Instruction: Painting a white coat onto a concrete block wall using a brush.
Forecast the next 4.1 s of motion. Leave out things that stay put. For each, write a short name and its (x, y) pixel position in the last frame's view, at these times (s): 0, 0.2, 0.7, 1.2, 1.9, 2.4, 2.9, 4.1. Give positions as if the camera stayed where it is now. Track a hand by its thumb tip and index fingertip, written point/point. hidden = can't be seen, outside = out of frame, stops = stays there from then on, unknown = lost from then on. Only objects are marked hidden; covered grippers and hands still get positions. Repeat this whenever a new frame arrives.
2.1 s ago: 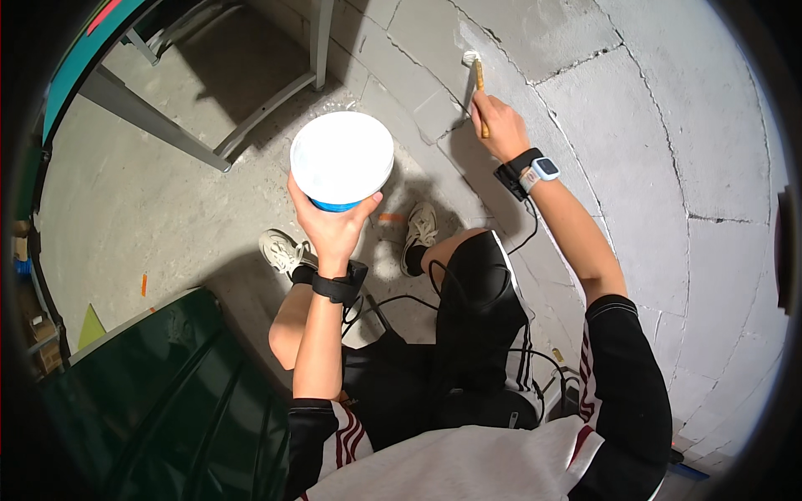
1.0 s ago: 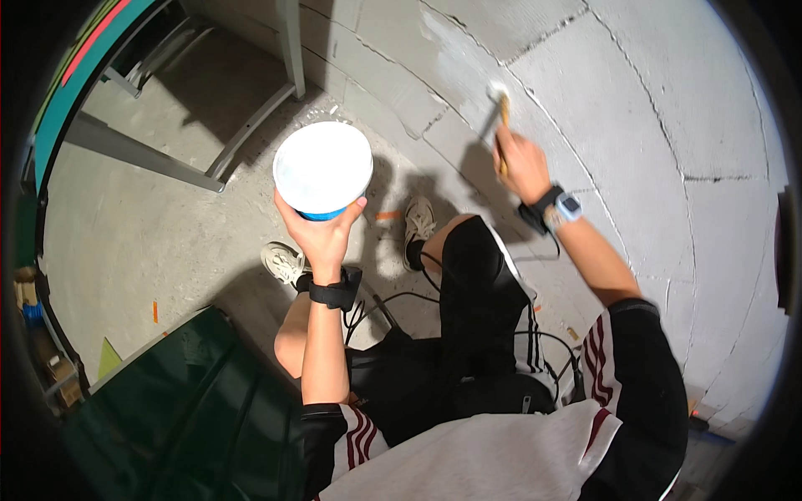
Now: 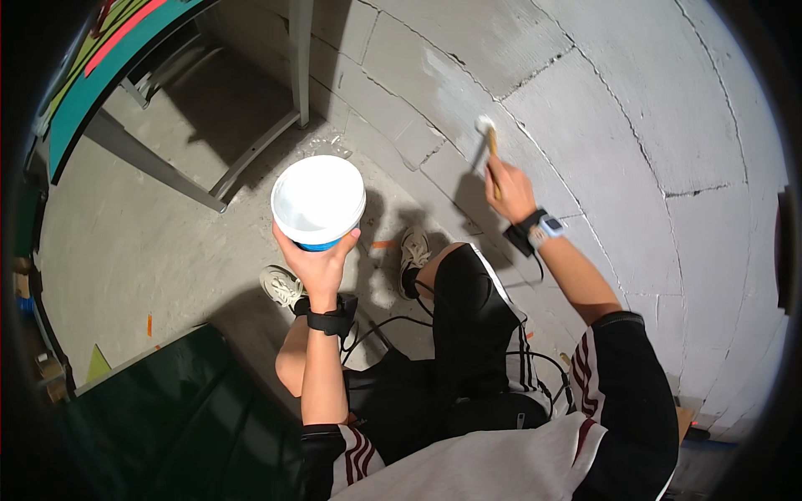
wooden-handled paintbrush: (491, 147) (498, 159) (490, 137) (497, 140) (500, 167) (485, 158) (508, 171) (450, 113)
right hand: (488, 171)/(490, 163) (494, 180)/(493, 165) (489, 176)/(491, 171) (497, 178)/(499, 170) (497, 193)/(496, 186) (481, 176)/(482, 172) (504, 195)/(505, 190) (452, 146)/(453, 140)

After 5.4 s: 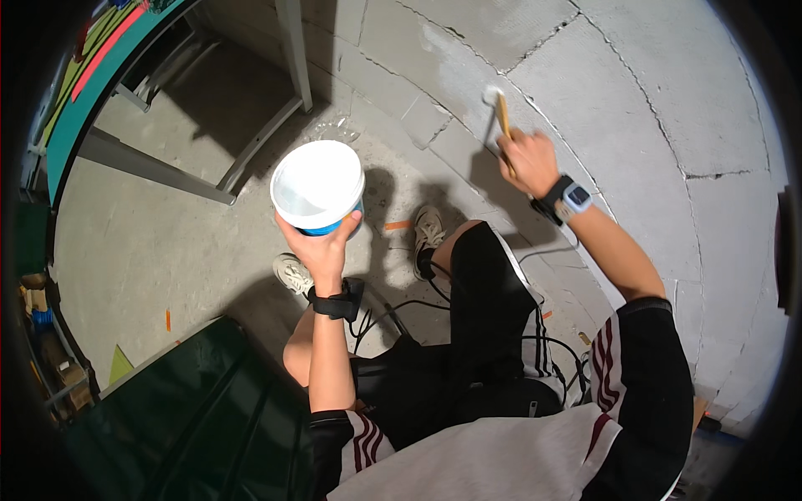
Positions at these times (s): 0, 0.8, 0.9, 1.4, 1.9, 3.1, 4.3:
white paint tub with blue label: (317, 187) (397, 205) (436, 235) (546, 338) (554, 349) (545, 354) (440, 325)
wooden-handled paintbrush: (503, 116) (643, 267) (645, 266) (656, 305) (640, 336) (594, 371) (593, 213)
left hand: (361, 212)/(291, 189) (435, 274)/(346, 206) (467, 308)/(375, 238) (540, 365)/(517, 338) (550, 369)/(530, 350) (536, 372)/(513, 366) (478, 355)/(393, 337)
right hand: (507, 157)/(506, 148) (646, 283)/(649, 276) (651, 282)/(651, 274) (681, 310)/(673, 302) (659, 340)/(656, 325) (591, 382)/(600, 365) (625, 224)/(606, 211)

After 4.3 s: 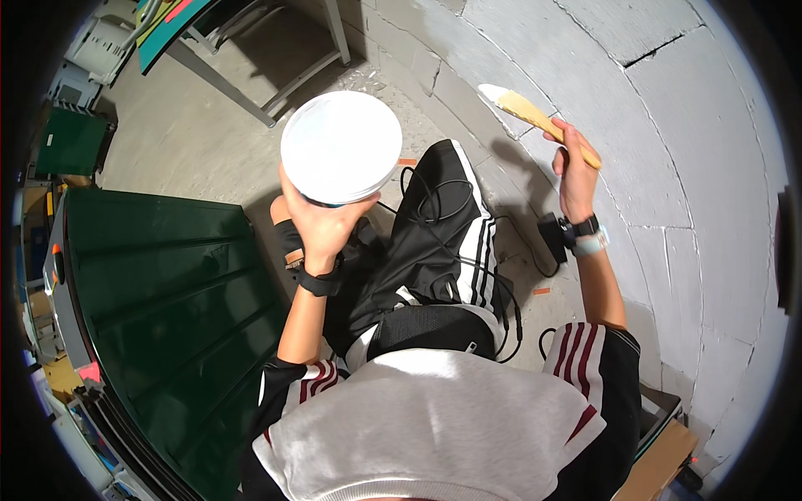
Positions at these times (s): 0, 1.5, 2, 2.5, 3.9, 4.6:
white paint tub with blue label: (341, 148) (305, 174) (320, 167) (308, 178) (307, 179) hidden
wooden-handled paintbrush: (531, 116) (521, 104) (530, 119) (495, 71) (512, 111) (524, 101)
left hand: (378, 196)/(305, 147) (340, 210)/(275, 177) (354, 207)/(288, 174) (346, 216)/(278, 181) (347, 223)/(276, 182) unknown
right hand: (568, 128)/(551, 120) (543, 118)/(531, 112) (555, 132)/(543, 126) (499, 103)/(495, 94) (510, 132)/(512, 131) (524, 138)/(525, 132)

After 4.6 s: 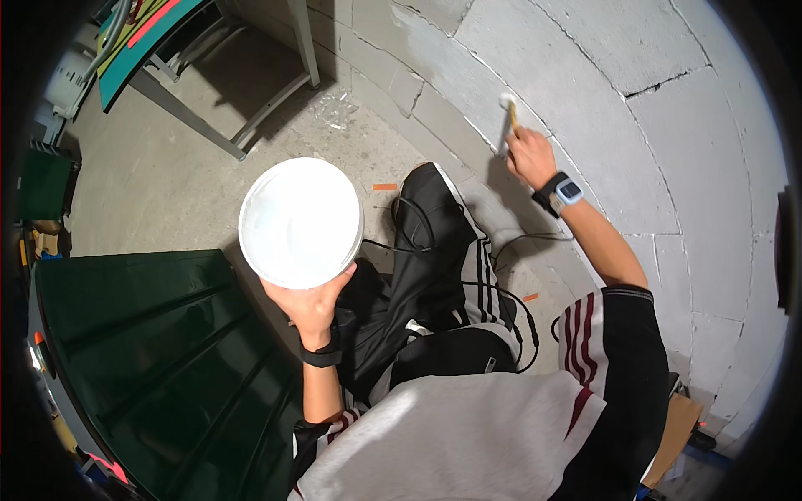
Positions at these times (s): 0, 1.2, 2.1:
wooden-handled paintbrush: (513, 118) (527, 147) (514, 132)
right hand: (514, 155)/(514, 149) (526, 178)/(525, 172) (514, 164)/(514, 162)

